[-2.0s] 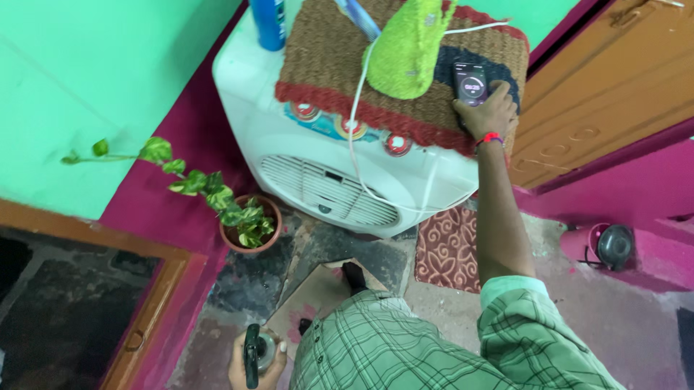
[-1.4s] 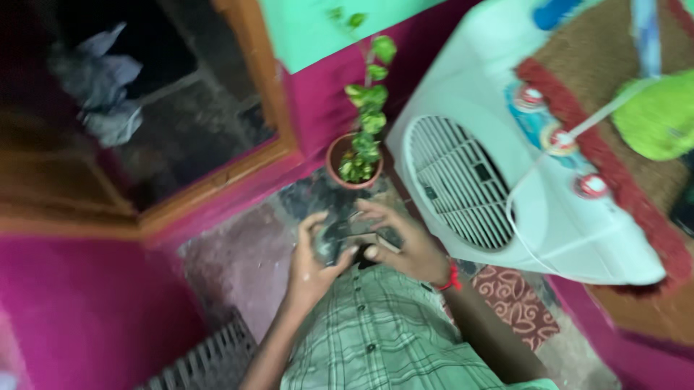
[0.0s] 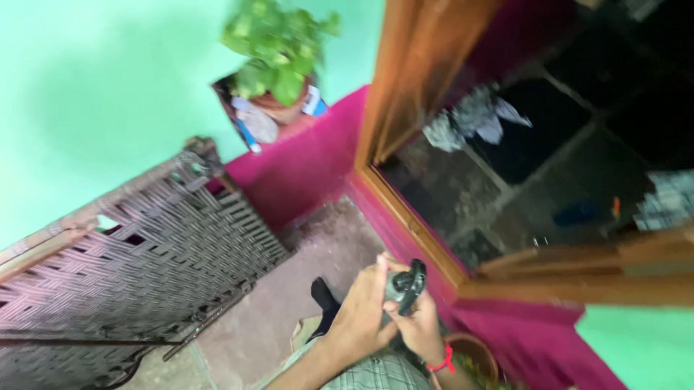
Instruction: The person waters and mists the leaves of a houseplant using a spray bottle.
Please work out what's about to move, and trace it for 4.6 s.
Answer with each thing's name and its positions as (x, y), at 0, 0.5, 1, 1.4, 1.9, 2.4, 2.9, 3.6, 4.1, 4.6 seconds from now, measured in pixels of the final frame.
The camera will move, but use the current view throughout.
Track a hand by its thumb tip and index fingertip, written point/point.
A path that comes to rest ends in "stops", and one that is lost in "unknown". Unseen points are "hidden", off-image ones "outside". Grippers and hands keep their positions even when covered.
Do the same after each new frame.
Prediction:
clear spray bottle with black trigger head: (403, 287) (356, 305) (375, 263) (357, 222) (402, 250) (383, 270) (402, 265) (375, 249) (378, 263) (377, 257)
large-leaved pothos vine: (273, 49) (273, 49) (249, 48) (219, 80) (209, 117) (209, 117) (263, 98) (237, 118) (246, 112) (246, 111)
left hand: (398, 316)/(379, 257) (235, 199)/(225, 174) (217, 145)/(112, 55) (238, 209)/(160, 153) (401, 286)/(405, 253) (382, 281)/(429, 269) (242, 180)/(165, 107) (259, 223)/(193, 169) (259, 230)/(205, 175) (239, 208)/(222, 201)
right hand: (384, 302)/(388, 265) (381, 322)/(339, 285) (439, 300)/(347, 235) (432, 218)/(329, 207) (467, 236)/(385, 204) (402, 268)/(337, 238) (421, 269)/(381, 227) (362, 259)/(357, 205) (374, 280)/(369, 218) (366, 265)/(364, 217)

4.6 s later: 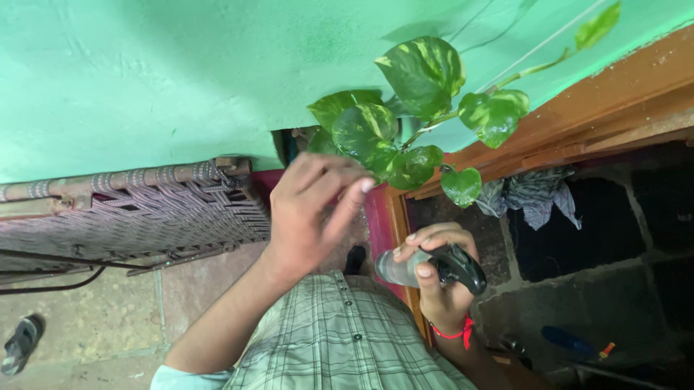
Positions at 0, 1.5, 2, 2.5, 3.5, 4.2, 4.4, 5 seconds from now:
clear spray bottle with black trigger head: (427, 268) (490, 240) (469, 232) (477, 246) (491, 249) (475, 240) (473, 241) (487, 269)
large-leaved pothos vine: (403, 132) (435, 126) (411, 125) (424, 118) (399, 113) (394, 115) (393, 113) (391, 135)
left hand: (366, 184)/(361, 174) (413, 137)/(417, 80) (387, 144)/(393, 123) (396, 130)/(392, 77) (420, 175)/(430, 177) (393, 152)/(397, 111) (387, 151)/(392, 108) (419, 229)/(431, 214)
right hand: (419, 267)/(429, 238) (473, 236)/(493, 198) (449, 233)/(471, 186) (458, 237)/(477, 204) (467, 244)/(479, 211) (457, 240)/(463, 201) (456, 240)/(460, 205) (473, 260)/(481, 236)

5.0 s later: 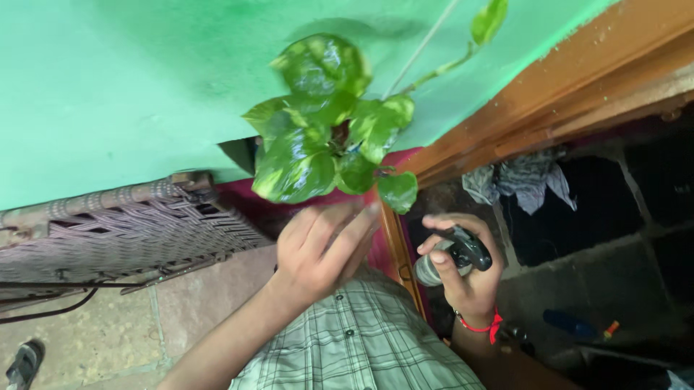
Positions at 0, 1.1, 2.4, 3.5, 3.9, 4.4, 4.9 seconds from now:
clear spray bottle with black trigger head: (449, 258) (418, 229) (425, 226) (368, 246) (361, 244) (347, 245) (342, 247)
large-leaved pothos vine: (331, 128) (323, 131) (321, 125) (349, 122) (361, 122) (372, 126) (375, 129)
left hand: (371, 222)/(375, 207) (383, 231)/(391, 210) (262, 206)/(257, 217) (286, 175)/(284, 164) (297, 189)/(301, 183) (294, 187)/(304, 184) (289, 186)/(303, 183)
right hand: (435, 249)/(444, 224) (404, 215)/(419, 189) (413, 211)/(426, 188) (346, 243)/(353, 219) (341, 231)/(351, 226) (325, 235)/(336, 225) (318, 230)/(331, 226)

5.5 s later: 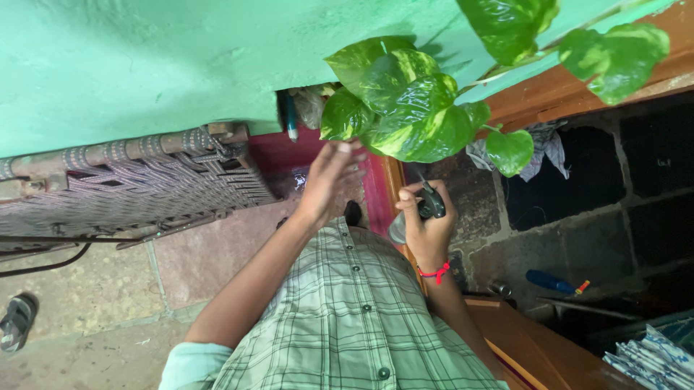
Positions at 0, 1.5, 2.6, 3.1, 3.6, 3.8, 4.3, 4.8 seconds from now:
clear spray bottle with black trigger head: (418, 211) (428, 220) (421, 215) (422, 208) (447, 224) (469, 231) (474, 233) (462, 235)
large-leaved pothos vine: (445, 92) (439, 98) (399, 98) (400, 95) (424, 97) (424, 97) (419, 97) (417, 99)
left hand: (344, 148)/(354, 144) (380, 186)/(370, 146) (353, 158)/(367, 162) (358, 164)/(370, 165) (371, 178)/(361, 173) (413, 178)/(414, 165) (421, 167)/(413, 167) (417, 179)/(409, 154)
right hand: (401, 191)/(410, 187) (404, 211)/(414, 202) (413, 187)/(409, 186) (409, 189)/(411, 181) (438, 215)/(440, 192) (464, 230)/(468, 200) (451, 219)/(467, 207) (438, 218)/(452, 211)

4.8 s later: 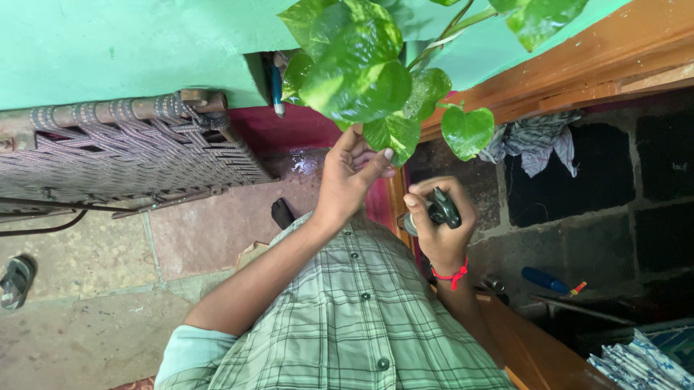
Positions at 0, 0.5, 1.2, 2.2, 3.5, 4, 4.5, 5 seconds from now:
clear spray bottle with black trigger head: (428, 214) (425, 216) (423, 210) (414, 200) (411, 211) (417, 205) (456, 206) (438, 189)
large-leaved pothos vine: (390, 65) (390, 65) (377, 68) (372, 71) (372, 69) (371, 68) (371, 61) (326, 49)
left hand: (388, 153)/(383, 127) (377, 157)/(347, 119) (350, 141)/(356, 117) (337, 154)/(335, 147) (333, 163)/(351, 155) (338, 161)/(349, 158) (392, 174)/(415, 146) (370, 160)/(379, 130)
right hand: (405, 194)/(420, 189) (400, 199)/(417, 192) (398, 199)/(414, 182) (396, 191)/(404, 174) (386, 196)/(394, 194) (397, 195)/(406, 180) (452, 194)/(466, 173) (416, 184)/(429, 167)

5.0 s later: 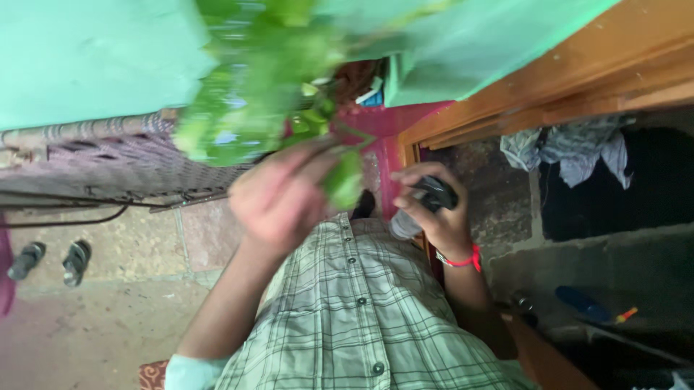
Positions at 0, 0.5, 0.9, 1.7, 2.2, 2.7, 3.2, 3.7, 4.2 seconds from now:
clear spray bottle with black trigger head: (420, 206) (380, 150) (367, 150) (383, 145) (384, 136) (391, 153) (372, 161) (344, 188) (335, 187)
large-leaved pothos vine: (266, 81) (213, 72) (219, 74) (244, 72) (293, 77) (293, 77) (293, 77) (293, 77) (345, 91)
left hand: (327, 182)/(329, 154) (255, 195)/(237, 190) (264, 199)/(248, 194) (298, 196)/(283, 193) (322, 200)/(311, 190) (262, 196)/(256, 184) (266, 147)/(244, 110) (312, 87)/(306, 52) (303, 83)/(309, 81)
right hand: (397, 200)/(410, 183) (360, 129)/(367, 119) (367, 110)/(363, 113) (372, 105)/(376, 115) (373, 114)/(381, 112) (394, 113)/(401, 101) (381, 113)/(389, 100) (341, 155)/(349, 156) (327, 156)/(337, 156)

